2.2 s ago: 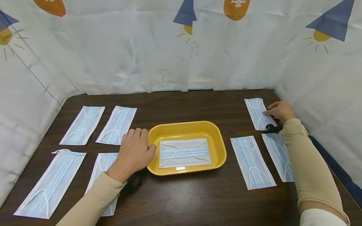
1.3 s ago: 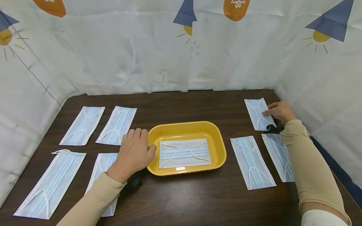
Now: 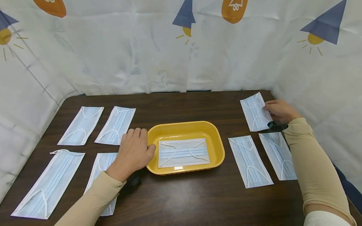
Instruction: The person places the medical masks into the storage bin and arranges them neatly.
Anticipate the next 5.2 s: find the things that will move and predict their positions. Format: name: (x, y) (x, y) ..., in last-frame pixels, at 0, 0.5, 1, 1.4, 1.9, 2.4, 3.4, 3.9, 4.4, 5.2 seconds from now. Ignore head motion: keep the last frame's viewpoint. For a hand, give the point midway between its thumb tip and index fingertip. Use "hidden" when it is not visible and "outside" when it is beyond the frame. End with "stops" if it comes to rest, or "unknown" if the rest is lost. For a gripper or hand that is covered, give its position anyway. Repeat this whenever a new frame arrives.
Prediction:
light blue medical mask: (256, 112) (254, 111) (253, 111) (250, 111) (245, 109) (240, 106) (223, 103) (214, 108) (204, 117) (194, 130)
right hand: (260, 107) (257, 104) (255, 105) (252, 105) (247, 103) (241, 99) (225, 96) (214, 101) (205, 110) (191, 124)

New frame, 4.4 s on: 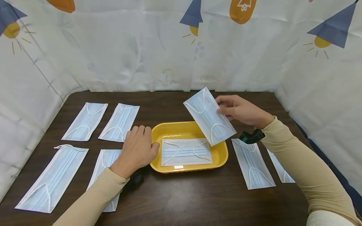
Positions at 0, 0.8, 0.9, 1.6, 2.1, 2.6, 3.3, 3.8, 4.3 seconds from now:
light blue medical mask: (209, 117) (199, 130) (198, 132) (191, 145) (188, 150) stops
right hand: (210, 110) (196, 123) (194, 125) (184, 135) (177, 141) (175, 141) (173, 139) (175, 134) (179, 132)

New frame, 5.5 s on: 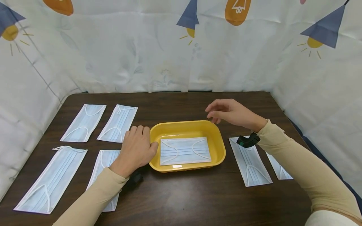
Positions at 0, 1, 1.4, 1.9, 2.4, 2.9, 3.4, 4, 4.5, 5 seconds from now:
right hand: (204, 114) (227, 115) (235, 118) (244, 123) (247, 131) (245, 137) (245, 140) (243, 140) (244, 140) (244, 136)

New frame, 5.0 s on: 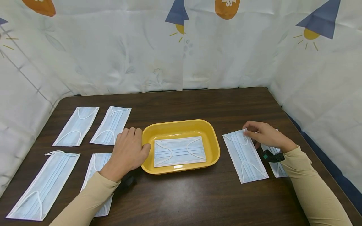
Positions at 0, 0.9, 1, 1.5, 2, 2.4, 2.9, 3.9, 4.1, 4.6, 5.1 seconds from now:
light blue medical mask: (245, 156) (242, 152) (242, 152) (242, 153) (241, 150) (242, 147) (245, 142) (240, 129) (236, 128) (223, 128) (209, 128)
right hand: (240, 134) (239, 140) (239, 141) (241, 145) (239, 140) (240, 136) (244, 131) (238, 117) (233, 115) (220, 116) (205, 118)

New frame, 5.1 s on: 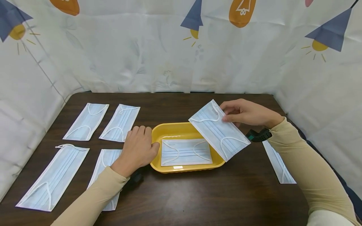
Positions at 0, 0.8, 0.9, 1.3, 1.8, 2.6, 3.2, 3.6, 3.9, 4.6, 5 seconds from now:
light blue medical mask: (219, 130) (199, 131) (197, 132) (192, 135) (189, 141) (187, 151) stops
right hand: (216, 120) (194, 121) (192, 122) (184, 126) (179, 132) (172, 144) (171, 144) (170, 142) (170, 139) (169, 136) (172, 135)

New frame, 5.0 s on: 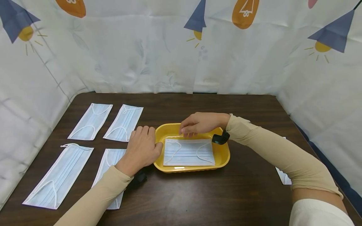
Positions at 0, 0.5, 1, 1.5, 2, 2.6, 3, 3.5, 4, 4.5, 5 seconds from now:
right hand: (175, 135) (182, 131) (190, 127) (201, 123) (219, 119) (246, 116) (259, 117) (274, 124) (285, 130) (282, 136) (279, 138)

